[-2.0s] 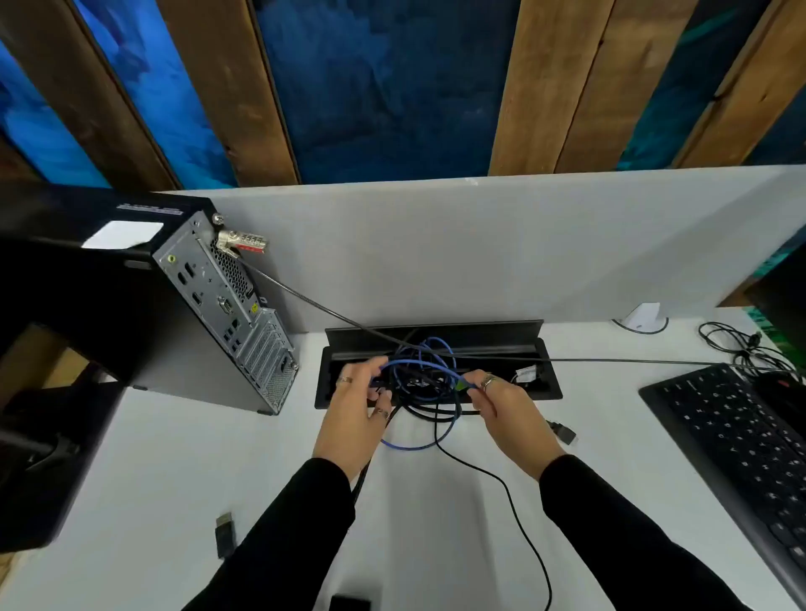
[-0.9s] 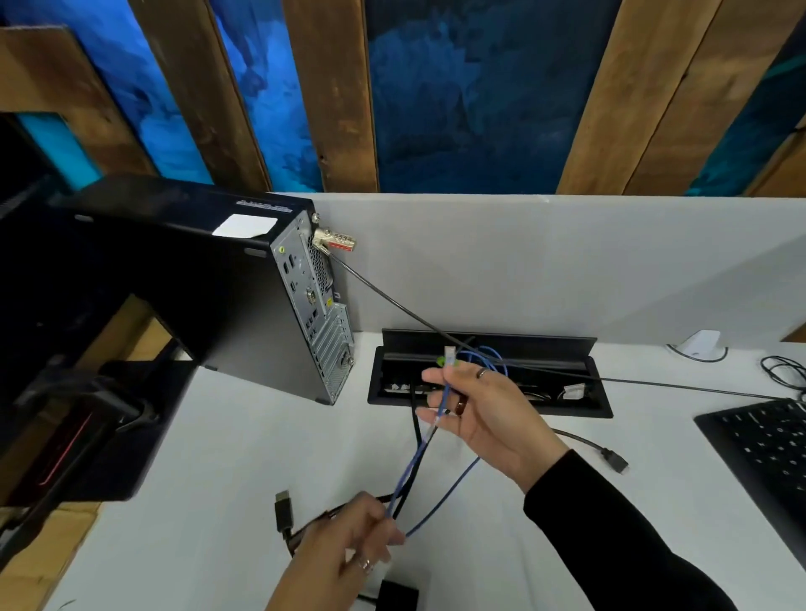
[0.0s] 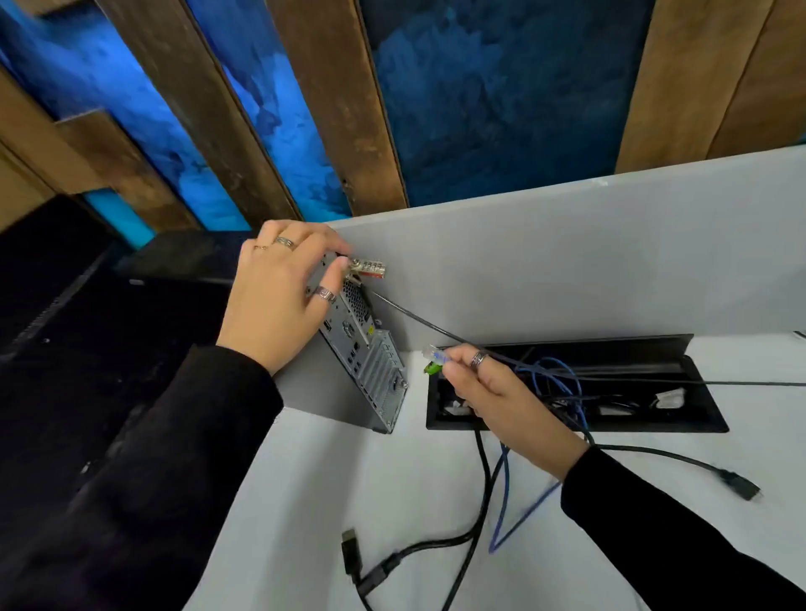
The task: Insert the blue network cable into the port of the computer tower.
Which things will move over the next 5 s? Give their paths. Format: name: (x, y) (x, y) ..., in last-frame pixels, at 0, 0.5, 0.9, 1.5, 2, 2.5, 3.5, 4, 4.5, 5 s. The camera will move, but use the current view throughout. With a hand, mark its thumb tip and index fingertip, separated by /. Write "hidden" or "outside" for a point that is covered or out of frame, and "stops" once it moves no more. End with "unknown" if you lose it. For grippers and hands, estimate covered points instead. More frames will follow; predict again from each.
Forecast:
blue network cable: (499, 529) (463, 514) (457, 510) (456, 496) (454, 501) (453, 502) (455, 504) (457, 506) (451, 490) (451, 490)
black power cable: (447, 542) (447, 542) (447, 542) (447, 542) (447, 542) (447, 542) (447, 542) (447, 542) (447, 542) (408, 550)
left hand: (341, 258)/(345, 255) (347, 268)/(342, 220) (347, 270)/(347, 223) (342, 256)/(343, 220) (344, 254)/(343, 221) (344, 255)/(342, 222) (345, 254)/(342, 220) (344, 257)/(343, 221) (307, 309)/(298, 259) (342, 496)/(353, 466)
right hand: (443, 360)/(429, 373) (399, 341)/(389, 354) (382, 347)/(384, 358) (366, 340)/(372, 346) (365, 343)/(370, 352) (365, 345)/(369, 355) (365, 361)/(370, 360) (370, 385)/(372, 366) (401, 387)/(398, 380) (426, 582)/(420, 537)

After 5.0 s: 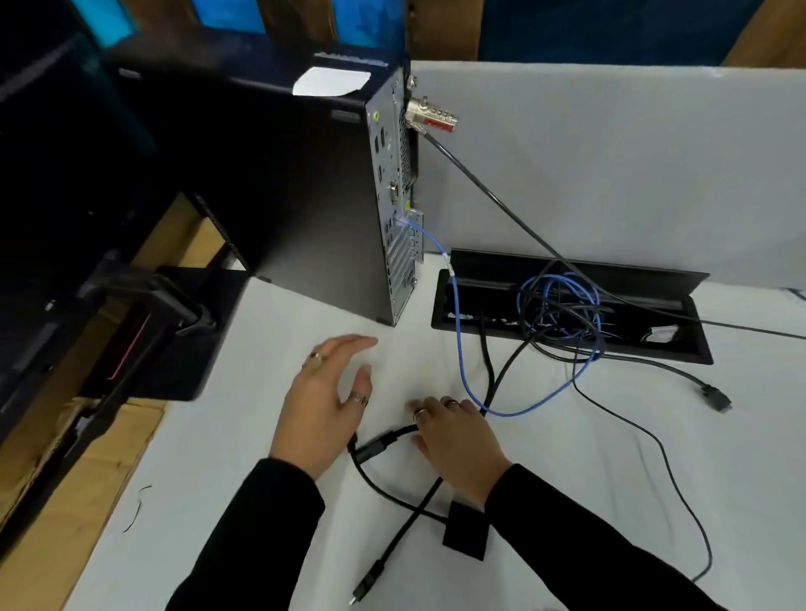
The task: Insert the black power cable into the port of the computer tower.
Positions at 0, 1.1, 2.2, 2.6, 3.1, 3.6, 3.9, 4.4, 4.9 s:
black power cable: (405, 431) (481, 393) (460, 381) (455, 360) (474, 355) (495, 367) (482, 365) (480, 358) (477, 353)
left hand: (365, 365)/(378, 339) (491, 411)/(496, 393) (412, 325)/(402, 325) (425, 301)/(418, 299) (438, 293)/(436, 299) (442, 280)/(444, 269) (467, 196)/(473, 194) (431, 103)/(443, 57) (390, 128)/(414, 61)
right hand: (419, 460)/(418, 421) (484, 429)/(479, 440) (512, 337)/(501, 340) (468, 312)/(462, 318) (458, 328)/(458, 326) (465, 273)/(458, 294) (448, 273)/(445, 285) (449, 292)/(434, 267) (455, 289)/(438, 267)

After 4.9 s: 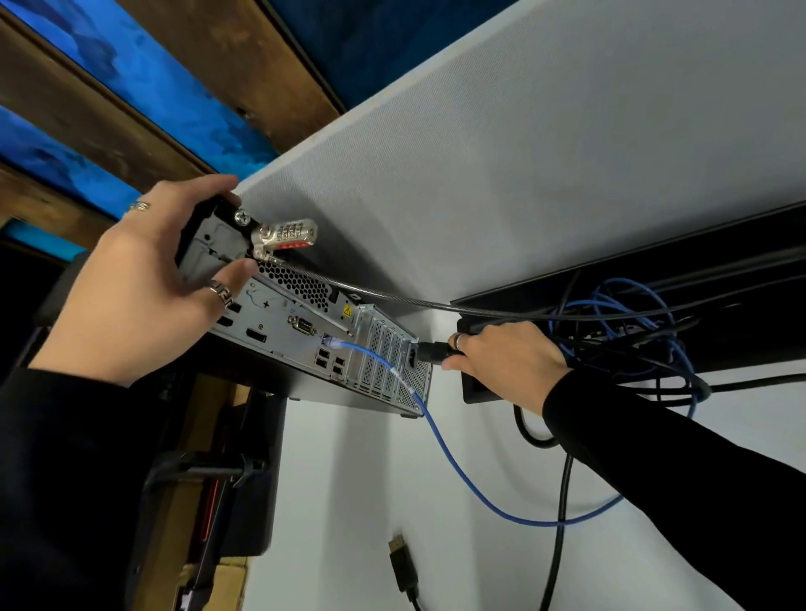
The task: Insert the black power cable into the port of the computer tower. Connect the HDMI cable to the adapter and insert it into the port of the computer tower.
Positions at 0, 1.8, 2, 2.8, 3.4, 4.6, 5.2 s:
black power cable: (525, 432) (407, 351) (407, 352) (407, 355) (422, 468) stops
black HDMI cable: (558, 548) (558, 548) (558, 548) (558, 548) (558, 548) (566, 501) (520, 581)
black display adapter: (404, 567) (404, 567) (404, 567) (404, 567) (404, 567) outside outside
right hand: (470, 354)/(440, 334) (434, 366)/(442, 362) (442, 353)/(444, 343) (457, 403)/(460, 388) (458, 390)/(446, 360) outside outside

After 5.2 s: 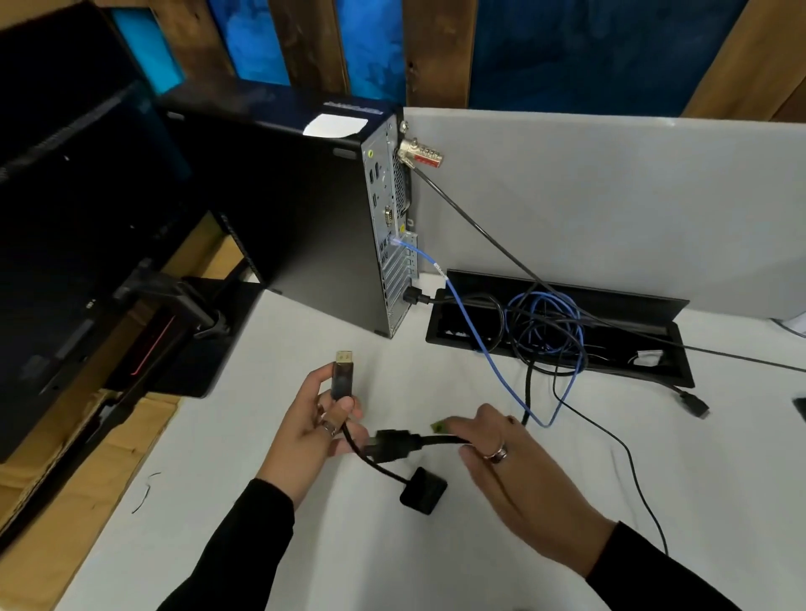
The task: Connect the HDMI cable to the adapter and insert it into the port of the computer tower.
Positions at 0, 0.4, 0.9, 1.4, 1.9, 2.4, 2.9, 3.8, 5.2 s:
black HDMI cable: (441, 440) (494, 357) (503, 370) (525, 396) (497, 411) (488, 403) (520, 345) (512, 340) (479, 362)
black display adapter: (422, 490) (426, 481) (413, 457) (455, 438) (444, 420) (437, 417) (421, 375) (415, 344) (441, 386)
left hand: (350, 398)/(359, 368) (399, 386)/(415, 355) (410, 374)/(442, 349) (303, 307)/(316, 282) (267, 339)/(272, 311) (451, 437)/(445, 369) (414, 390)/(419, 372) (413, 365)/(413, 323) (434, 422)/(453, 369)
right hand: (452, 449)/(426, 425) (500, 384)/(468, 373) (512, 381)/(471, 376) (484, 384)/(477, 391) (456, 420)/(451, 417) (448, 413)/(457, 424) (538, 363)/(529, 408) (530, 355)/(509, 392) (511, 376)/(481, 357)

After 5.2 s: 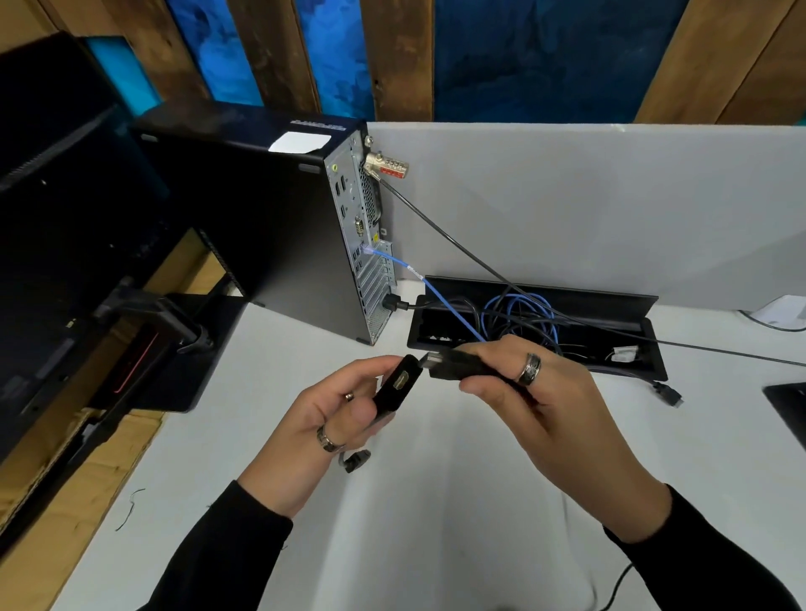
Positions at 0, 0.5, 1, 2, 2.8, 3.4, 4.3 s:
black HDMI cable: (460, 365) (443, 393) (439, 399) (420, 412) (515, 411) (575, 438) (568, 446)
black display adapter: (397, 385) (402, 397) (412, 398) (400, 406) (471, 396) (514, 435) (488, 441)
left hand: (378, 416)/(414, 369) (392, 391)/(423, 384) (419, 393)/(427, 377) (412, 408)/(415, 395) (347, 404)/(332, 409) (451, 288)/(455, 270) (454, 309)/(456, 292)
right hand: (461, 373)/(436, 356) (467, 383)/(462, 367) (500, 370)/(469, 368) (488, 394)/(457, 379) (526, 409)/(507, 403) (517, 466)/(518, 474) (486, 466)/(488, 445)

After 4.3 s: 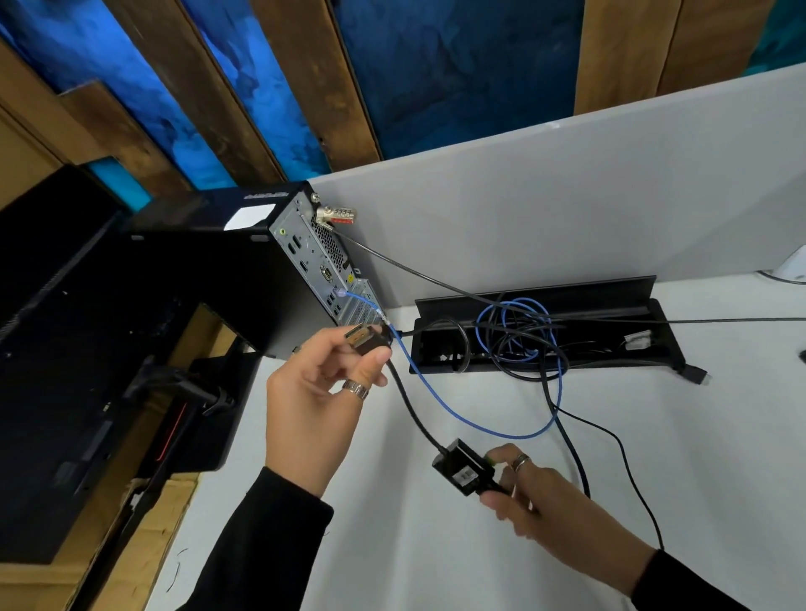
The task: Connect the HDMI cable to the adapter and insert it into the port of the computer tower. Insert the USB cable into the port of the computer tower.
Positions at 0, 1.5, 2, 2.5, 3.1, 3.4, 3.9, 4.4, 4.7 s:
black HDMI cable: (573, 454) (494, 505) (480, 493) stops
black display adapter: (463, 467) (438, 386) (430, 377) (431, 371) (426, 376) (421, 375) (410, 379) stops
thin black USB cable: (626, 464) (626, 464) (626, 464) (626, 464) (626, 464) (626, 464) (626, 464) (647, 520) (612, 507)
left hand: (388, 348)/(383, 334) (302, 215)/(300, 215) (299, 192)/(302, 175) (294, 189)/(301, 175) (295, 190)/(302, 175) (293, 189)/(301, 173) (324, 279)/(330, 252) (431, 421)/(451, 405) (596, 599)/(589, 550)
right hand: (476, 490)/(477, 467) (353, 270)/(351, 280) (335, 260)/(337, 256) (333, 263)/(335, 256) (332, 278)/(347, 282) (325, 265)/(337, 271) (521, 303)/(501, 309) (601, 441)/(585, 434) (596, 422)/(587, 404)

